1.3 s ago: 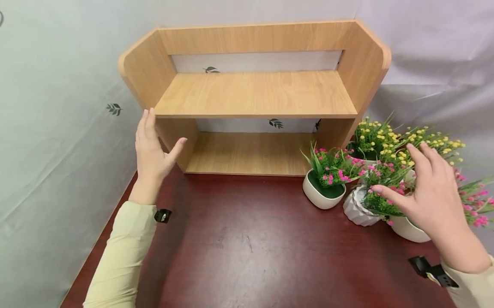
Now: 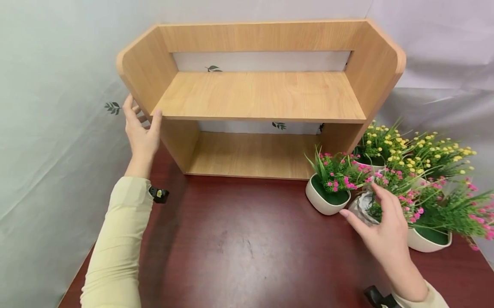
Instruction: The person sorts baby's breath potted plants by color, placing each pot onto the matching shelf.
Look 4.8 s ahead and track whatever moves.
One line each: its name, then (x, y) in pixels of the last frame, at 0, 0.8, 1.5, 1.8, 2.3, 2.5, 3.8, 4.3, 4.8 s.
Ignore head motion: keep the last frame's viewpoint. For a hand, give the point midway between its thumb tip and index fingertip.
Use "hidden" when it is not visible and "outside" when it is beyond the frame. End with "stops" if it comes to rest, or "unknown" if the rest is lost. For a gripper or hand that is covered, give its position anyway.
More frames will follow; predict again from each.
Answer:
pink flowers in cream oval pot: (329, 187) (329, 187) (329, 187) (329, 186) (327, 186) (327, 185) (320, 191) (318, 192) (315, 189)
right hand: (356, 197) (340, 198) (341, 196) (339, 197) (337, 194) (337, 194) (329, 203) (327, 204) (324, 201)

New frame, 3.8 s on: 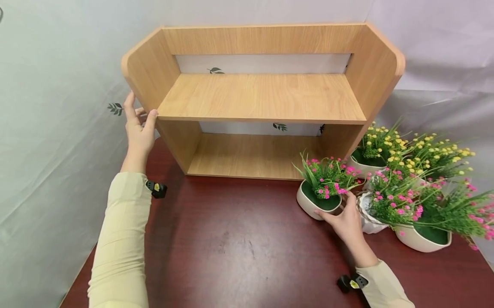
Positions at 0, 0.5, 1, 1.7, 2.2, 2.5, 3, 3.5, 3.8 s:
pink flowers in cream oval pot: (321, 192) (319, 192) (316, 189) (309, 174) (304, 148) (292, 131) (267, 111) (250, 96) (244, 92)
right hand: (330, 203) (328, 205) (325, 201) (322, 183) (319, 157) (306, 139) (281, 116) (263, 102) (258, 98)

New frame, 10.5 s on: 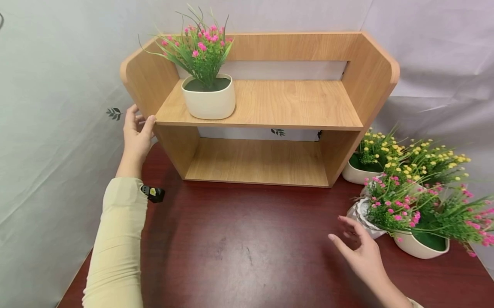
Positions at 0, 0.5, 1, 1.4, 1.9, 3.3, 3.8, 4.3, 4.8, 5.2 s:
pink flowers in white ribbed pot: (378, 211) (378, 211) (378, 211) (378, 211) (373, 212) (356, 208) (354, 209) (349, 211) (347, 209) (350, 201)
right hand: (334, 229) (359, 237) (380, 242) (380, 232) (378, 225) (353, 218) (348, 219) (350, 222) (353, 223) (353, 214)

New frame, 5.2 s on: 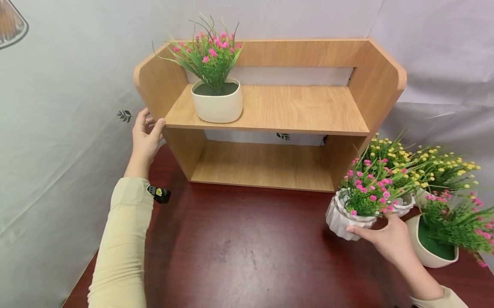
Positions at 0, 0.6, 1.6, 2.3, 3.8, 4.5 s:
pink flowers in white ribbed pot: (357, 204) (366, 182) (370, 123) (327, 102) (306, 93) (296, 92)
right hand: (359, 219) (365, 200) (363, 147) (324, 117) (310, 105) (302, 105)

